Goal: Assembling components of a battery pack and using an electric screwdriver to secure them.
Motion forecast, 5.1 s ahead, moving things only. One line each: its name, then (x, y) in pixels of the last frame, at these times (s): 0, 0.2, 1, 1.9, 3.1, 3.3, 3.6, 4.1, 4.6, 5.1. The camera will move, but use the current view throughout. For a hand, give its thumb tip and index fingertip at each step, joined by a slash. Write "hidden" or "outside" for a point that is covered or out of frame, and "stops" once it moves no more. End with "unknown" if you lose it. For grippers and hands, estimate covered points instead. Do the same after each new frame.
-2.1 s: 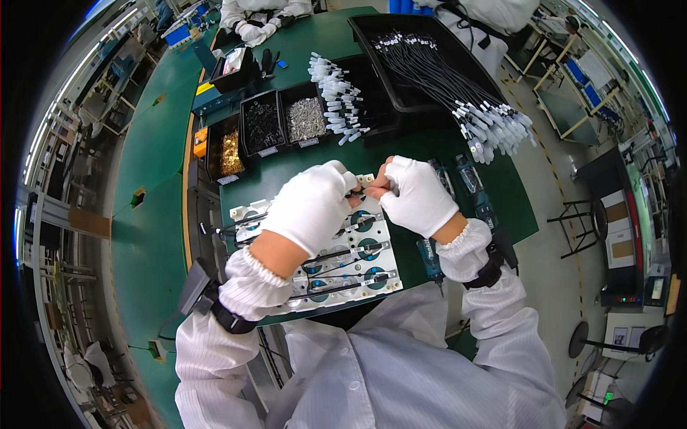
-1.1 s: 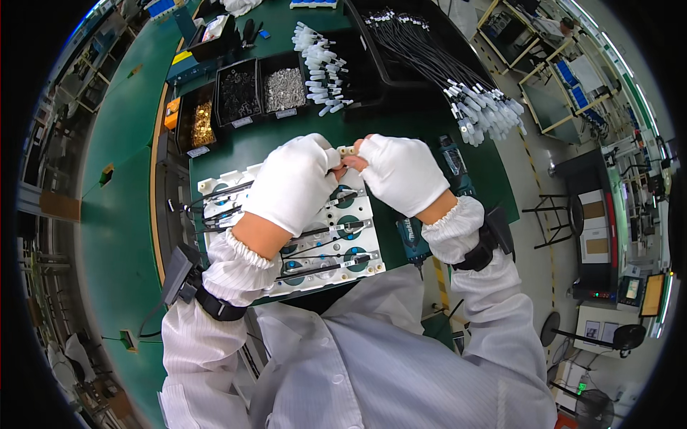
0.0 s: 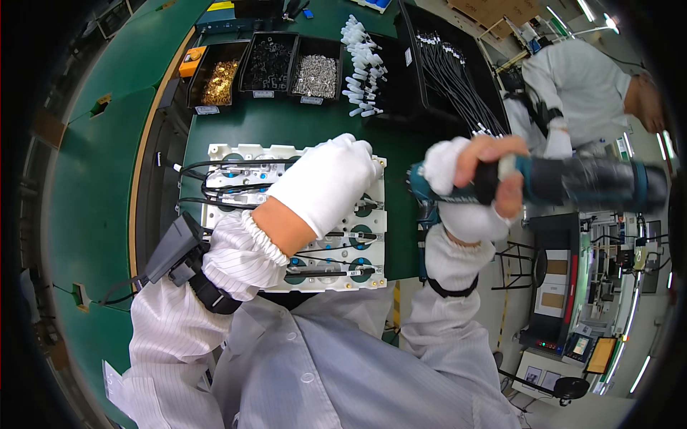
battery pack with blue cells, white holders and black wires: (297, 218) (297, 218) (297, 218) (297, 218) (293, 211) (302, 243) (295, 227) (291, 170) (290, 199) (299, 216)
teal electric screwdriver: (531, 182) (523, 150) (542, 162) (557, 158) (400, 214) stops
left hand: (354, 178)/(359, 172) (359, 181)/(364, 174) (362, 205)/(364, 197) (367, 211)/(369, 201) (207, 133)/(238, 141) (195, 172)/(223, 175) (181, 147)/(214, 149) (219, 188)/(229, 190) (211, 183)/(223, 191) (205, 208)/(203, 234)
right hand: (520, 184)/(487, 154) (488, 147)/(461, 129) (477, 161)/(479, 137) (487, 147)/(491, 136) (335, 269)/(342, 248) (357, 293)/(366, 266) (359, 203)/(381, 210) (397, 213)/(383, 183) (379, 163)/(372, 187) (423, 184)/(423, 210)

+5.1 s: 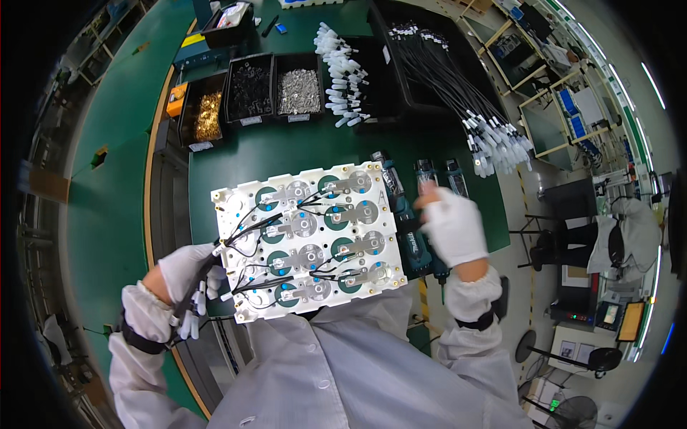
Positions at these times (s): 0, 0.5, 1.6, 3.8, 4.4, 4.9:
teal electric screwdriver with socket bit: (458, 184) (479, 233) (184, 110) (217, 390) (599, 230) (476, 216)
left hand: (218, 241)/(220, 265) (164, 238)/(167, 228) (233, 298)/(229, 270) (240, 292)/(241, 277) (245, 290)/(241, 282) (246, 284)/(240, 278)
right hand: (424, 187)/(429, 210) (469, 243)/(472, 238) (152, 156)/(175, 22) (135, 386)/(208, 377) (550, 249)/(579, 192) (468, 229)/(478, 216)

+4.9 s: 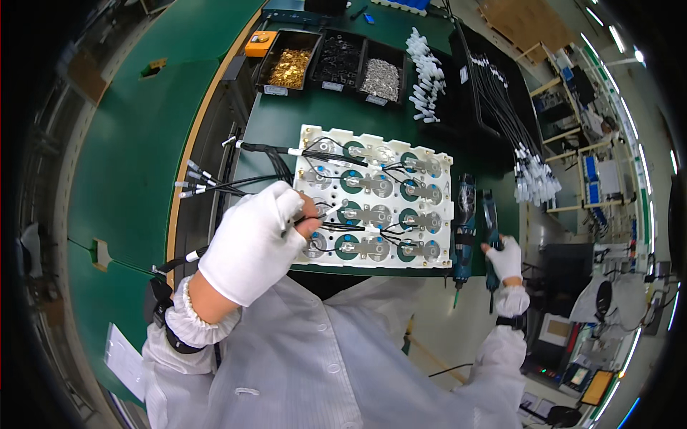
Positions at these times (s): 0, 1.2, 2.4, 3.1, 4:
left hand: (303, 224)/(302, 214) (287, 198)/(288, 202) (298, 248)/(294, 229) (296, 191)/(290, 154) (317, 178)/(320, 159)
right hand: (484, 247)/(495, 238) (340, 225)/(334, 224) (323, 255)/(325, 244) (297, 277)/(303, 267) (343, 190)/(340, 175)

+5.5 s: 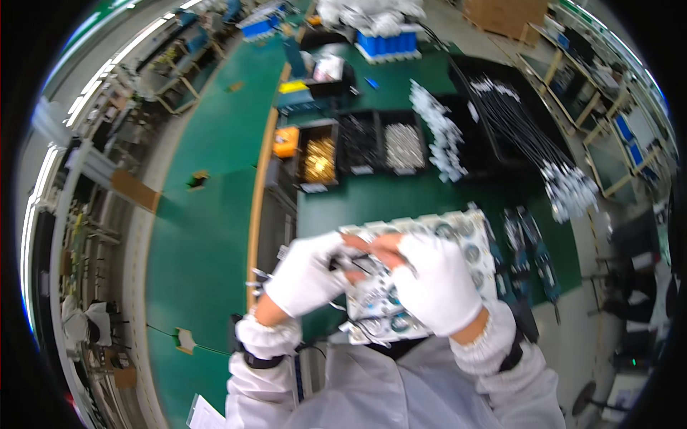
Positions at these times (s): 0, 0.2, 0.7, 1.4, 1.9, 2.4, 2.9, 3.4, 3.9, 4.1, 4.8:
left hand: (357, 275)/(361, 250) (350, 267)/(354, 243) (352, 269)/(356, 252) (340, 246)/(339, 248) (338, 248)/(339, 252) (348, 245)/(347, 244) (330, 238)/(330, 242) (341, 232)/(338, 232) (344, 234)/(342, 230) (346, 234)/(340, 232) (298, 156)/(297, 156)
right hand: (392, 261)/(378, 245) (385, 250)/(381, 238) (397, 263)/(394, 250) (392, 260)/(388, 251) (382, 266)/(380, 263) (376, 266)/(374, 264) (384, 263)/(378, 258) (359, 279)/(366, 274) (364, 279)/(364, 267) (357, 283)/(351, 263) (367, 344)/(368, 335)

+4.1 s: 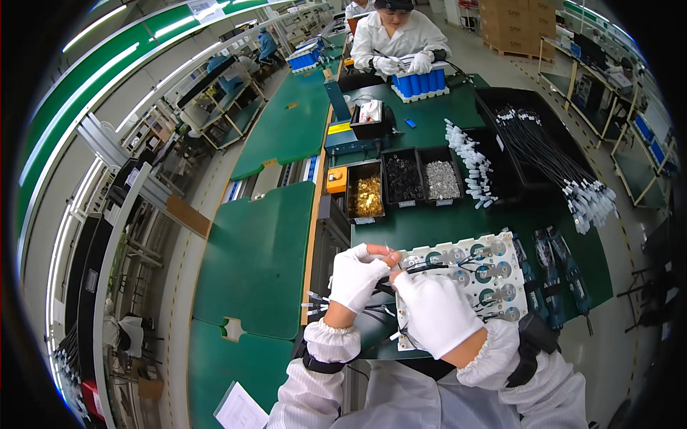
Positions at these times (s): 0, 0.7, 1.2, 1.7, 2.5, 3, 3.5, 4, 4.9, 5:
left hand: (395, 255)/(389, 254) (349, 190)/(348, 189) (366, 201)/(366, 201) (367, 205)/(367, 205) (360, 209)/(357, 208) (359, 205)/(360, 205) (372, 202)/(371, 202) (367, 204)/(363, 205) (445, 329)/(444, 322) (447, 325)/(445, 317)
right hand: (405, 295)/(400, 278) (412, 351)/(413, 342) (401, 344)/(400, 340) (398, 345)/(398, 340) (392, 337)/(390, 332) (384, 337)/(384, 320) (415, 330)/(415, 323) (431, 325)/(427, 318) (453, 326)/(454, 317) (459, 323)/(456, 314)

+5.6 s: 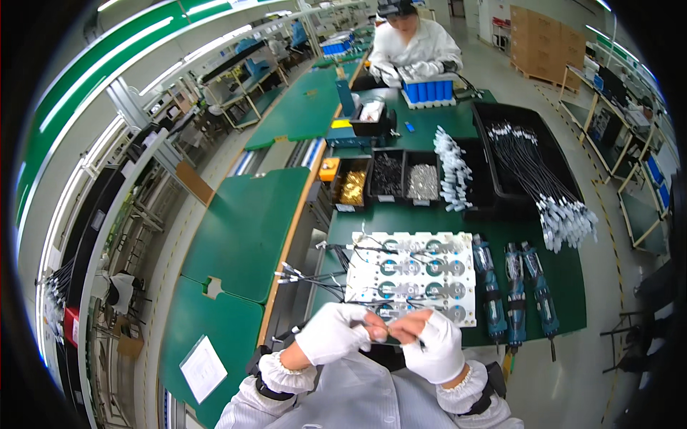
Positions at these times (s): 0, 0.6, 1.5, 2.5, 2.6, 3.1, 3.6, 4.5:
left hand: (374, 331)/(377, 329) (333, 330)/(343, 325) (355, 311)/(351, 305) (337, 312)/(339, 307) (335, 309)/(338, 306) (330, 292)/(337, 288) (334, 285)/(338, 283) (342, 302)/(344, 299)
right hand: (395, 334)/(394, 327) (376, 334)/(377, 327) (366, 305)/(362, 298) (352, 322)/(355, 318) (352, 322)/(355, 318) (359, 317)/(357, 314) (352, 317)/(352, 309) (351, 298)/(363, 294)

